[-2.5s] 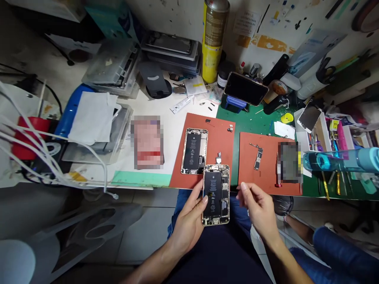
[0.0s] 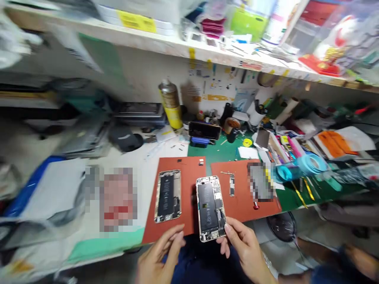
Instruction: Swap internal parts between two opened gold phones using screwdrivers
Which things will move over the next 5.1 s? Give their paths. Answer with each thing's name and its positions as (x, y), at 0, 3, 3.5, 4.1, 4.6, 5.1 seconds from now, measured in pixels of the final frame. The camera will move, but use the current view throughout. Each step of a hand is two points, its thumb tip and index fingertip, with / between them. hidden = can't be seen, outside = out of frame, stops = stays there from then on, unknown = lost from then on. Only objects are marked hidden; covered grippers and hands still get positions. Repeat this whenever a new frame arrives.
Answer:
opened gold phone with logic board: (211, 208) (152, 151) (145, 153) stops
opened gold phone without logic board: (168, 196) (168, 196) (168, 196) (167, 196) (166, 200) (157, 202)
left hand: (182, 236)/(181, 229) (160, 158)/(144, 148) (136, 193)/(141, 184) (150, 217)/(149, 205) (150, 205)/(159, 197) (153, 204)/(154, 187)

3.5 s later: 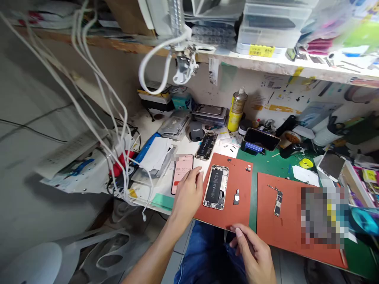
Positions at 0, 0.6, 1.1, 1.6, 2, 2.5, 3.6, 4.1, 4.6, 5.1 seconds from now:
opened gold phone without logic board: (216, 187) (216, 185) (217, 188) (209, 186) (211, 186) (222, 183) (224, 185) (221, 184) stops
small black speaker module: (237, 197) (237, 197) (237, 197) (238, 192) (235, 193) (253, 193) (237, 203) (237, 202) stops
left hand: (201, 173)/(203, 168) (206, 196)/(203, 186) (210, 187)/(212, 183) (213, 186)/(211, 174) (219, 193)/(213, 176) (230, 198)/(221, 176) (233, 200)/(224, 181) (234, 200)/(221, 177) (234, 200)/(222, 182) (233, 201)/(221, 182)
right hand: (237, 231)/(230, 227) (225, 204)/(221, 202) (232, 207)/(221, 217) (240, 196)/(242, 195) (238, 198)/(235, 193) (250, 195)/(247, 192) (239, 202)/(238, 204) (240, 201)/(238, 203) stops

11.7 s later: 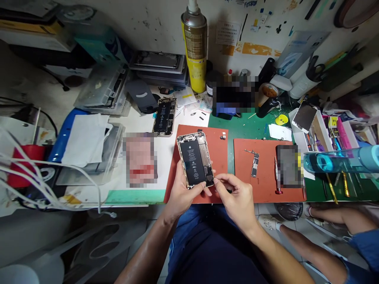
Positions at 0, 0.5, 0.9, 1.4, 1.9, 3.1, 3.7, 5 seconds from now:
right hand: (215, 180)/(213, 182) (218, 181)/(209, 180) (218, 180)/(209, 180) (215, 178)/(211, 182) (218, 179)/(211, 179) (214, 177)/(215, 176) (208, 176)/(209, 182) (208, 181)/(208, 183)

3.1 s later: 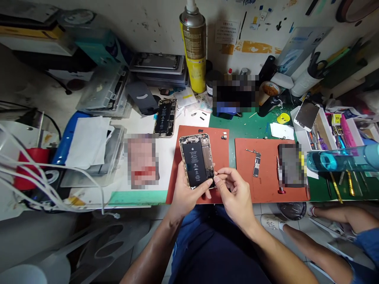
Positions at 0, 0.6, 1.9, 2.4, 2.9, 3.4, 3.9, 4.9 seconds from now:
opened gold phone without logic board: (197, 161) (198, 160) (199, 161) (207, 167) (212, 172) stops
small black speaker module: (211, 175) (210, 174) (211, 175) (218, 178) (221, 184) stops
left hand: (213, 179)/(193, 157) (208, 178)/(196, 156) (211, 178)/(197, 160) (201, 179)/(187, 160) (213, 200)/(217, 190) (211, 198)/(216, 192) (210, 197)/(220, 192) (212, 197)/(223, 189)
right hand: (215, 177)/(216, 176) (210, 177)/(210, 182) (210, 182)/(210, 184) (219, 183)/(218, 187) (221, 188)/(221, 192) (224, 185)/(224, 190) (223, 185)/(223, 190) (224, 189)/(224, 189)

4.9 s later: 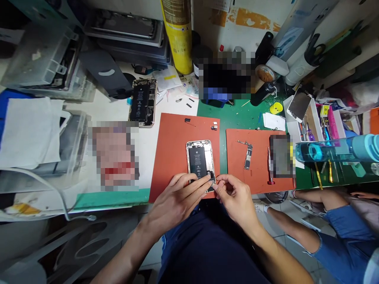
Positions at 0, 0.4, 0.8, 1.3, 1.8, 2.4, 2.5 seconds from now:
red-capped precision screwdriver: (270, 168) (270, 168) (270, 168) (271, 163) (296, 197) (299, 196) (303, 198)
right hand: (214, 184)/(214, 184) (222, 180)/(218, 183) (254, 181)/(249, 182) (273, 174)/(266, 174) (295, 196)/(299, 200) (285, 188)/(312, 185) (287, 189)/(316, 186)

